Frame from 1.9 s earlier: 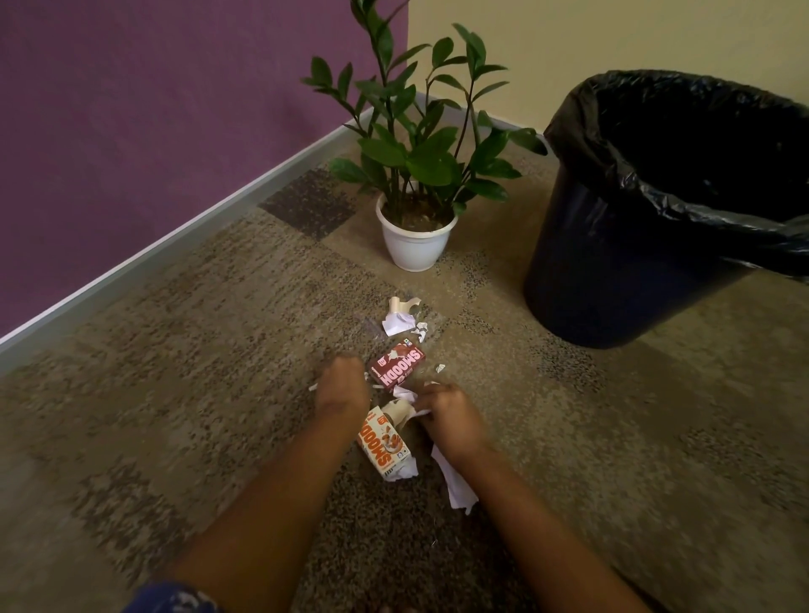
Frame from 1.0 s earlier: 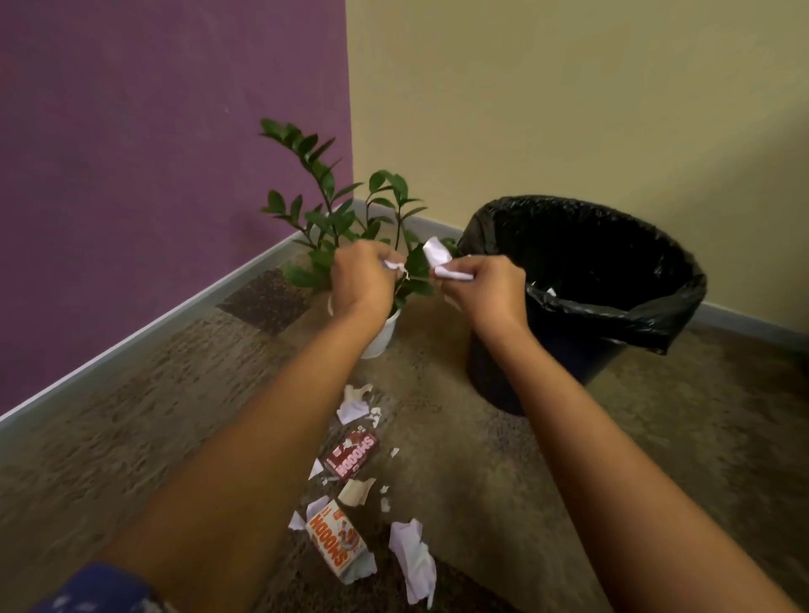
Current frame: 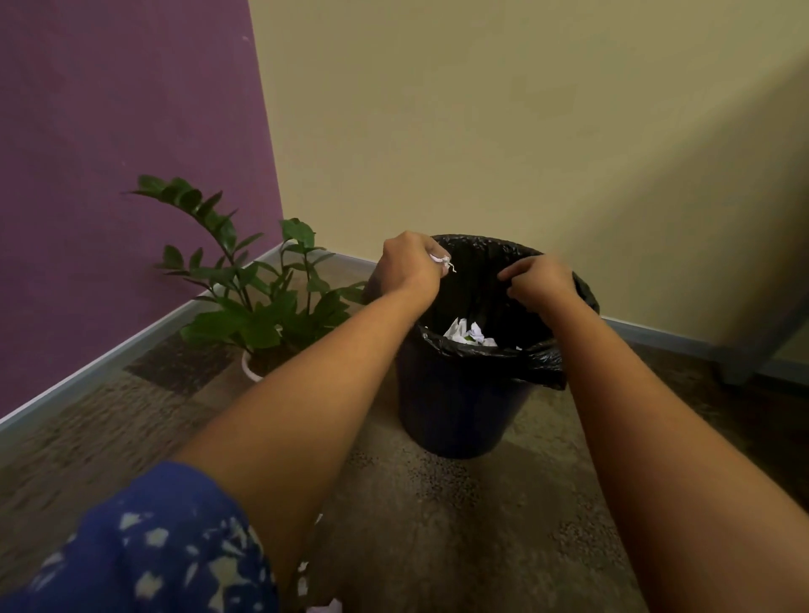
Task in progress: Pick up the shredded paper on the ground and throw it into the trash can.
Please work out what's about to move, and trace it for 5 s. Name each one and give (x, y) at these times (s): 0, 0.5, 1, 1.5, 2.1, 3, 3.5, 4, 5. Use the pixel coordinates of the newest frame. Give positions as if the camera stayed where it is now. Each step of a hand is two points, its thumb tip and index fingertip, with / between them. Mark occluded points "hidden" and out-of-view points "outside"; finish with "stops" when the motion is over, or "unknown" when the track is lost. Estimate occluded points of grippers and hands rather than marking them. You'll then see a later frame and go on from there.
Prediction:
maroon Smoodh carton: (271, 524) (271, 524) (271, 524) (271, 524) (197, 481) (182, 504) stops
large crumpled white paper: (325, 607) (325, 607) (325, 607) (325, 607) (325, 607) (325, 607) (325, 607) (325, 607) outside
white and beige paper scraps: (275, 468) (275, 468) (275, 468) (275, 468) (275, 468) (266, 514) (256, 574) (312, 589) (316, 600)
beige paper scrap: (269, 579) (269, 579) (269, 579) (269, 579) (269, 579) (269, 579) (271, 600) (314, 595) hidden
torn white paper pieces: (214, 558) (214, 558) (214, 558) (214, 558) (214, 558) (218, 554) (216, 593) (216, 590) (209, 589)
left hand: (440, 267)/(444, 256) (442, 261)/(444, 256) (289, 351)/(291, 344) (293, 507)/(279, 477) (209, 484)/(194, 465) (223, 558)/(232, 531) outside/(248, 574) (215, 604)/(230, 604) outside/(226, 590)
right hand: (521, 287)/(499, 276) (512, 269)/(486, 262) (387, 294)/(375, 281) (301, 518)/(306, 493) (296, 490)/(305, 455) (265, 530)/(261, 503) (264, 598)/(250, 581) (317, 589)/(291, 567) outside

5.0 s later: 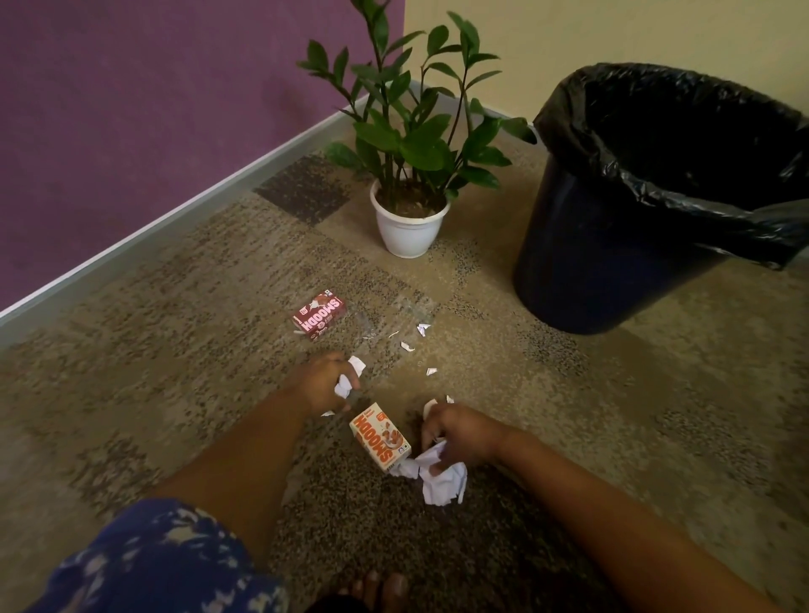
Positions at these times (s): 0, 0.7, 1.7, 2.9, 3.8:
maroon Smoodh carton: (319, 312) (319, 312) hidden hidden (384, 258)
orange and cream Smoodh carton: (380, 436) (380, 436) (380, 436) (380, 436) (429, 280)
large crumpled white paper: (441, 476) (440, 348) (704, 113) hidden hidden
torn white paper pieces: (349, 377) (346, 367) (650, 43) hidden hidden
left hand: (343, 403)/(354, 383) (345, 376)/(342, 367) (643, 64)/(633, 51) (351, 297)/(332, 273) (390, 270)/(363, 245)
right hand: (432, 470)/(427, 451) (436, 336)/(441, 325) (718, 102)/(720, 87) (449, 272)/(451, 248) (416, 293)/(441, 257)

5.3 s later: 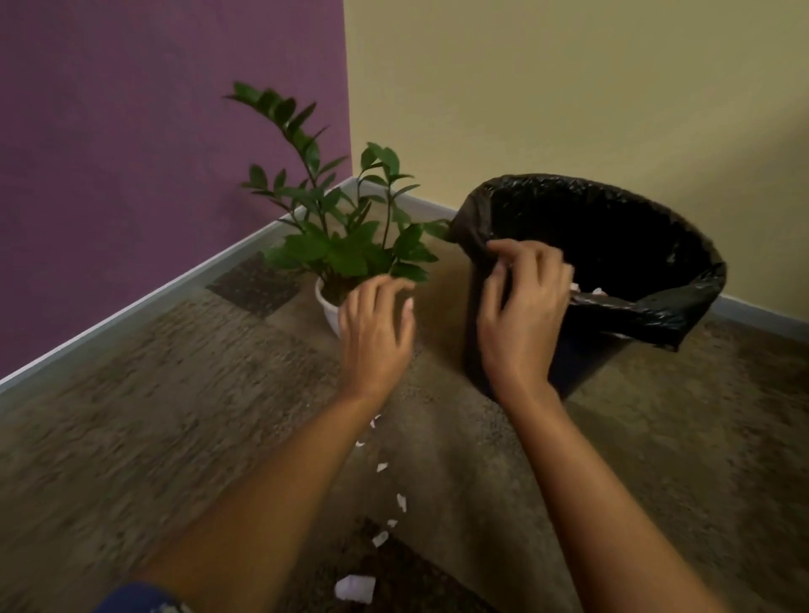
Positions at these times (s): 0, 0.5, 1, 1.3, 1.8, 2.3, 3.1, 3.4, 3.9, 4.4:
small lavender paper piece: (355, 588) (355, 588) (355, 588) (355, 588) (355, 588) (355, 588) (355, 588) (355, 588) (355, 588) (361, 563)
bunch of tiny white paper bits: (393, 516) (393, 516) (393, 516) (393, 516) (393, 516) (389, 537) (387, 483) (384, 494) (406, 501) (405, 503)
left hand: (403, 312)/(401, 297) (347, 433)/(352, 403) (332, 438)/(351, 418) (328, 443)/(324, 411) (319, 482)/(323, 462) (263, 561)/(300, 506) (346, 526)/(353, 497) (314, 509)/(339, 476) (343, 511)/(362, 483) (350, 571)/(383, 554)
right hand: (493, 274)/(488, 252) (358, 425)/(359, 403) (361, 438)/(353, 426) (374, 417)/(367, 393) (378, 477)/(364, 461) (395, 565)/(377, 543) (384, 500)/(365, 469) (387, 512)/(369, 487) (398, 486)/(392, 478) (399, 488)/(391, 480)

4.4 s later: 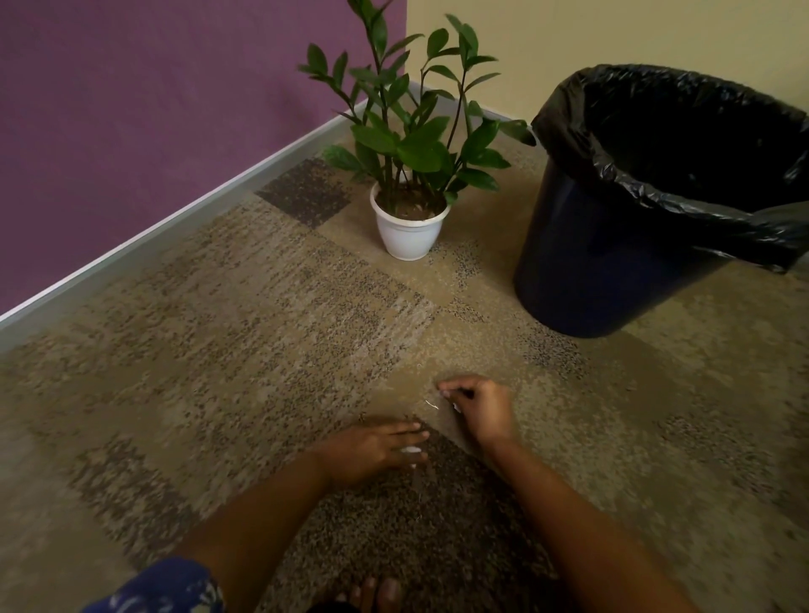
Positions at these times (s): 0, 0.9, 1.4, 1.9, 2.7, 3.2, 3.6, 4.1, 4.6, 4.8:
small lavender paper piece: (411, 450) hidden hidden (420, 321) (669, 38) hidden hidden hidden hidden hidden
bunch of tiny white paper bits: (455, 404) hidden hidden (466, 347) (728, 88) hidden hidden hidden hidden hidden
thin white paper strip: hidden (395, 412) (395, 412) (395, 412) (395, 412) (395, 412) (395, 412) (395, 412) (392, 392) (391, 385)
left hand: (402, 454)/(430, 445) (403, 360)/(411, 359) (407, 352)/(415, 350) (423, 319)/(415, 318) (675, 30)/(667, 36) (706, 111)/(693, 84) (610, 104)/(610, 94) (405, 357)/(399, 359) (387, 428)/(391, 418) (387, 406)/(390, 407)
right hand: (447, 393)/(440, 385) (444, 392)/(436, 388) (447, 387)/(439, 387) (456, 339)/(459, 346) (738, 69)/(730, 74) (766, 113)/(754, 111) (705, 82)/(704, 67) (446, 321)/(436, 314) (416, 381)/(405, 363) (417, 371)/(408, 363)

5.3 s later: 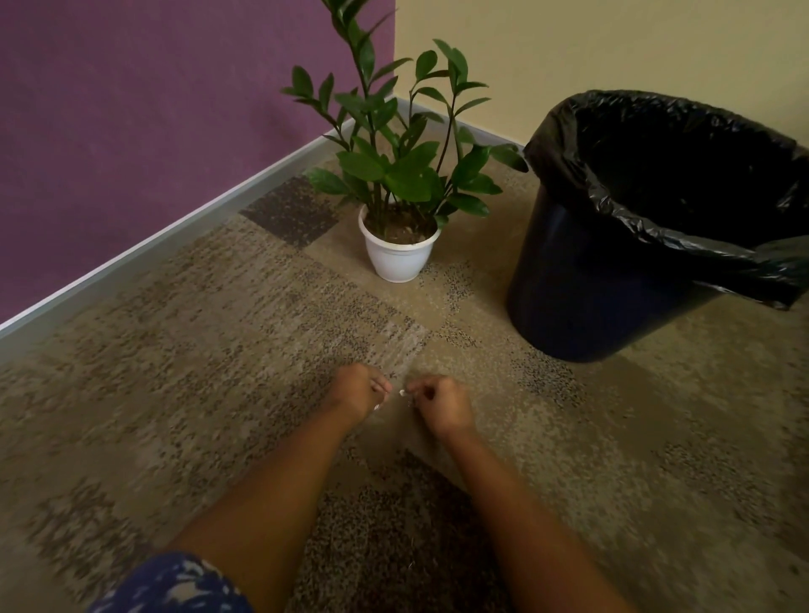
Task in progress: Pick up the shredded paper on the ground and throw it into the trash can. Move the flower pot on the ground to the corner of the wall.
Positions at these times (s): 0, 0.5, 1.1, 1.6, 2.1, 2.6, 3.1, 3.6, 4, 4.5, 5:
green plant in white pot: (399, 240) (399, 240) (399, 240) (399, 240) (399, 240) (399, 240) (399, 240) (399, 240) (399, 240) (399, 213) outside
thin white paper strip: (378, 398) (385, 385) (385, 390) (386, 390) (498, 194) hidden hidden hidden hidden hidden hidden
tiny white paper fleck: (402, 392) hidden hidden hidden (525, 172) hidden hidden hidden hidden hidden hidden
left hand: (377, 395)/(384, 392) (379, 393)/(391, 385) (378, 390)/(388, 389) (380, 387)/(390, 386) (508, 173)/(511, 161) (658, 113)/(686, 106) (667, 109)/(657, 92) (407, 283)/(413, 260) (401, 262)/(404, 223) (387, 225)/(401, 219) outside
right hand: (423, 391)/(409, 387) (412, 391)/(403, 384) (415, 401)/(405, 400) (423, 389)/(416, 386) (538, 168)/(536, 157) (718, 153)/(689, 148) (679, 135)/(691, 108) (438, 269)/(431, 238) (409, 255)/(401, 221) (412, 225)/(403, 216) outside

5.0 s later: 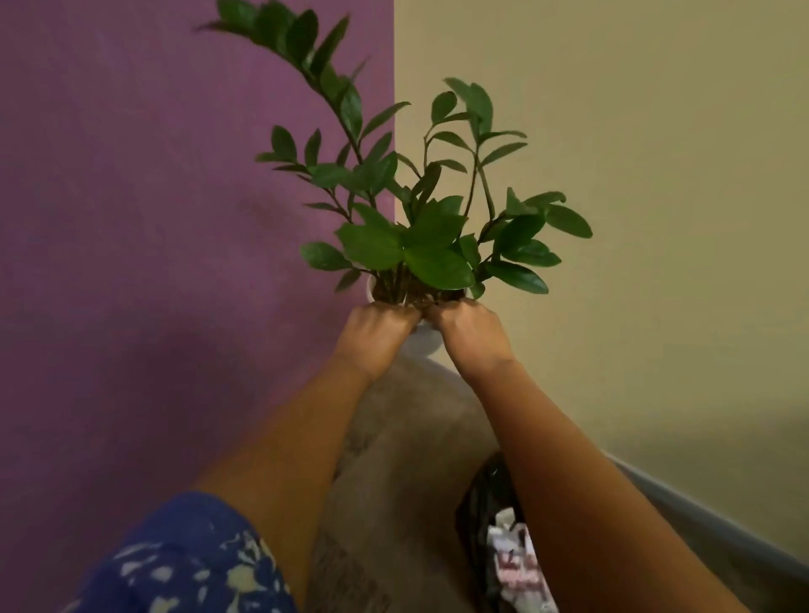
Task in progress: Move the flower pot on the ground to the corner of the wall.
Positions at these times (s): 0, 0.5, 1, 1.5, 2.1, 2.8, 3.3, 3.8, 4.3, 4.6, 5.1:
green plant in white pot: (417, 311) outside hidden outside outside (396, 302) (394, 355) stops
left hand: (407, 323)/(411, 317) outside unknown
right hand: (445, 319)/(429, 312) outside unknown

